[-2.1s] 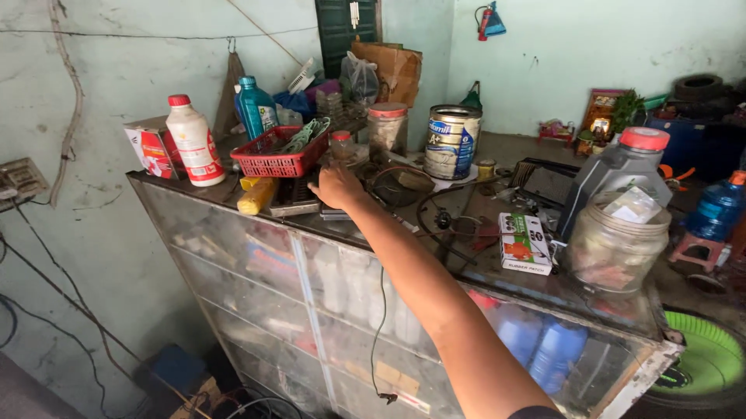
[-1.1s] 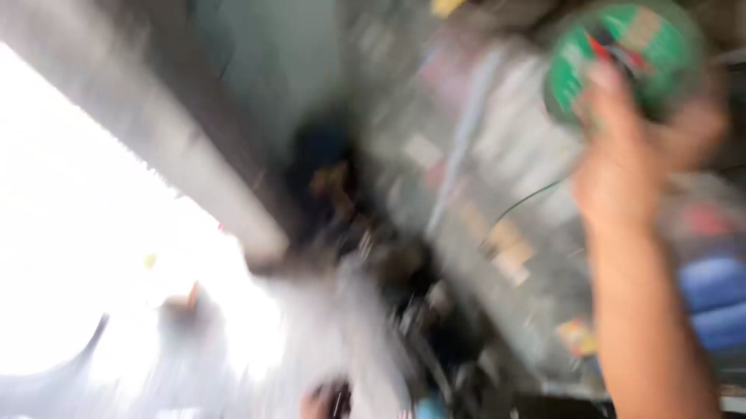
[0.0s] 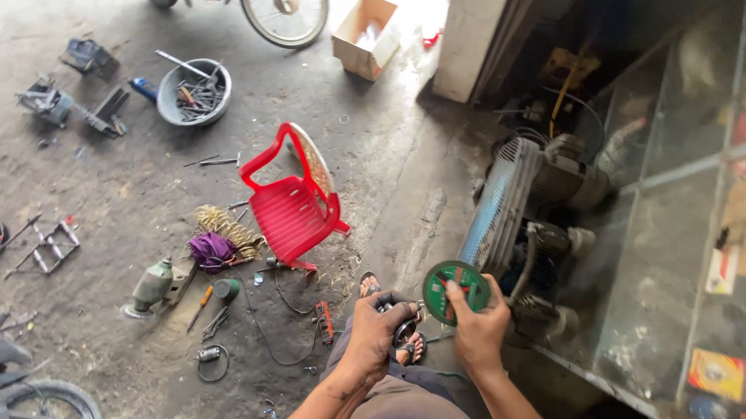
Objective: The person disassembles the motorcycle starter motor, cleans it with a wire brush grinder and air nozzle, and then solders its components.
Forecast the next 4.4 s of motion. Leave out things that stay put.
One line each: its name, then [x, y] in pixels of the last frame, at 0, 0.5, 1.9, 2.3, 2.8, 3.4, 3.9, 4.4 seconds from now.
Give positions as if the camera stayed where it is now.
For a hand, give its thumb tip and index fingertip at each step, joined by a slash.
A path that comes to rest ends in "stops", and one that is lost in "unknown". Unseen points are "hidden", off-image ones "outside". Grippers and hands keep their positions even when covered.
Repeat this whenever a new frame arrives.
green cutting disc: [456, 293] [383, 270] [328, 228] [323, 225] [327, 208] [333, 226] stops
cylindrical metal starter motor housing: [402, 325] [343, 306] [298, 275] [291, 274] [308, 274] [295, 274] [291, 275] [287, 275]
left hand: [411, 308]/[413, 312] [350, 290]/[351, 290] [302, 257]/[302, 254] [303, 256]/[303, 253] [309, 257]/[309, 254] [305, 253]/[305, 248] stops
right hand: [453, 288]/[459, 287] [379, 263]/[386, 262] [322, 226]/[332, 220] [316, 223]/[327, 213] [319, 203]/[329, 200] [329, 218]/[331, 211] [330, 219]/[338, 209] [327, 216]/[337, 204]

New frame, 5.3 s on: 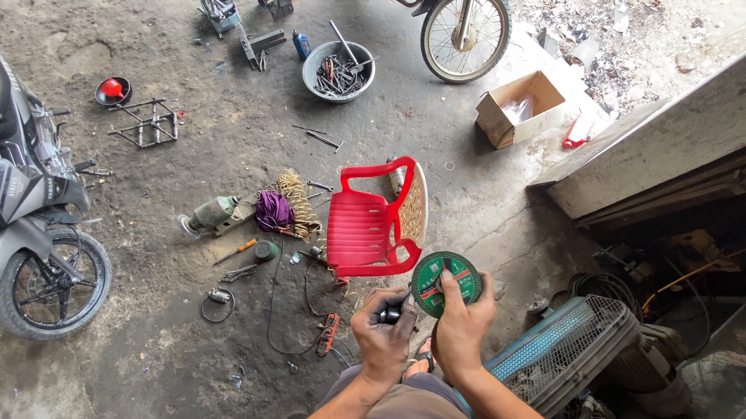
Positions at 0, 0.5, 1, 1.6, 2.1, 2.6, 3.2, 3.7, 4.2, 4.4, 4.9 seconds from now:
green cutting disc: [446, 285] [443, 287] [471, 287] [457, 299] [457, 300] [453, 299] [455, 300] [454, 298] [457, 296] [455, 294] [453, 291]
cylindrical metal starter motor housing: [389, 314] [387, 316] [403, 333] [404, 330] [405, 333] [405, 333] [400, 331] [394, 327] stops
left hand: [414, 310]/[409, 300] [414, 309]/[407, 302] [412, 315]/[415, 308] [414, 316]/[416, 315] [416, 319]/[418, 320] [417, 319]/[418, 320] [418, 319]/[417, 319] [418, 323]/[413, 311] stops
right hand: [449, 278]/[458, 274] [442, 275]/[451, 275] [468, 279]/[475, 272] [453, 291]/[464, 286] [452, 293]/[463, 288] [447, 296]/[460, 292] [448, 293]/[461, 291] [453, 291]/[465, 291] [457, 289]/[468, 289] stops

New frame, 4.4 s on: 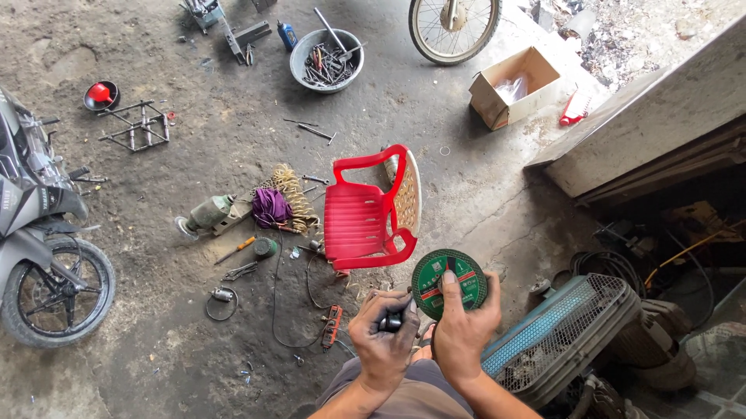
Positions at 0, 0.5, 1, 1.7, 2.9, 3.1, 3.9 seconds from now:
green cutting disc: [449, 285] [447, 282] [440, 265] [456, 321] [454, 321] [455, 316] [463, 297]
cylindrical metal starter motor housing: [392, 321] [390, 319] [396, 316] [399, 338] [396, 331] [398, 332] [411, 338]
left hand: [416, 317]/[410, 307] [415, 316]/[409, 305] [419, 309]/[412, 301] [409, 317]/[409, 317] [415, 317]/[416, 316] [414, 317]/[416, 315] [424, 324]/[423, 322]
right hand: [451, 278]/[464, 280] [448, 276]/[459, 278] [444, 259]/[453, 259] [451, 339]/[454, 327] [450, 330]/[449, 322] [451, 327]/[450, 319] [460, 292]/[470, 266]

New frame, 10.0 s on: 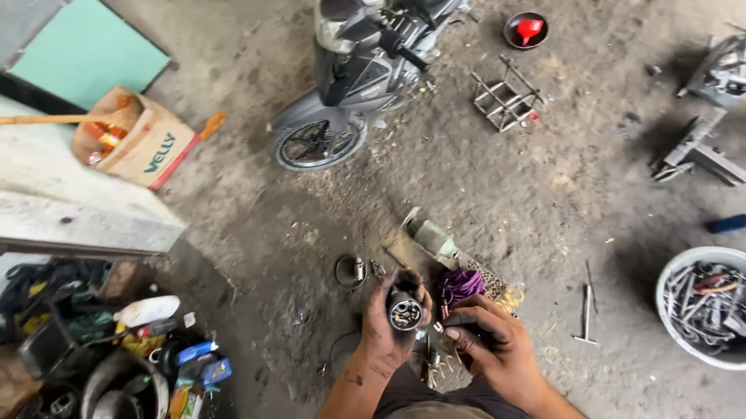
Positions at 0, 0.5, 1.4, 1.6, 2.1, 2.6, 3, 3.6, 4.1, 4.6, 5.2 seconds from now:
cylindrical metal starter motor housing: [404, 312] [396, 311] [386, 334] [387, 340] [387, 336] [387, 333] [389, 324] [389, 344] [389, 352] [390, 347] [389, 338]
left hand: [391, 277]/[411, 276] [379, 274]/[405, 277] [381, 301]/[396, 283] [381, 309]/[397, 286] [373, 297]/[398, 275] [372, 294]/[393, 271] [369, 285]/[398, 273] [380, 309]/[401, 279] [384, 324]/[401, 326] [386, 316]/[395, 325] [380, 306]/[390, 316]
right hand: [449, 338]/[450, 321] [429, 335]/[427, 321] [412, 353]/[421, 337] [412, 354]/[422, 337] [410, 353]/[421, 340] [406, 351]/[417, 334] [407, 343]/[416, 327] [409, 352]/[418, 338] [408, 356]/[419, 348] [408, 351]/[418, 343] [402, 345]/[412, 337]

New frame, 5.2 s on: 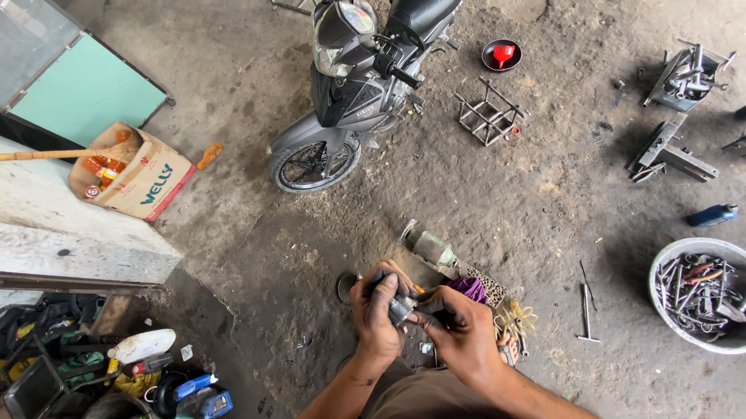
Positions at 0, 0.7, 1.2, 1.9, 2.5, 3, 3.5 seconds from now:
left hand: [389, 280]/[399, 289] [373, 274]/[395, 278] [373, 277]/[394, 284] [383, 274]/[398, 283] [383, 279]/[395, 281] [374, 287]/[394, 286] [376, 272]/[406, 276]
right hand: [412, 320]/[420, 311] [427, 315]/[424, 292] [422, 320]/[422, 288] [428, 324]/[421, 312] [437, 321]/[429, 291] [418, 319]/[420, 292] [417, 288]/[411, 266]

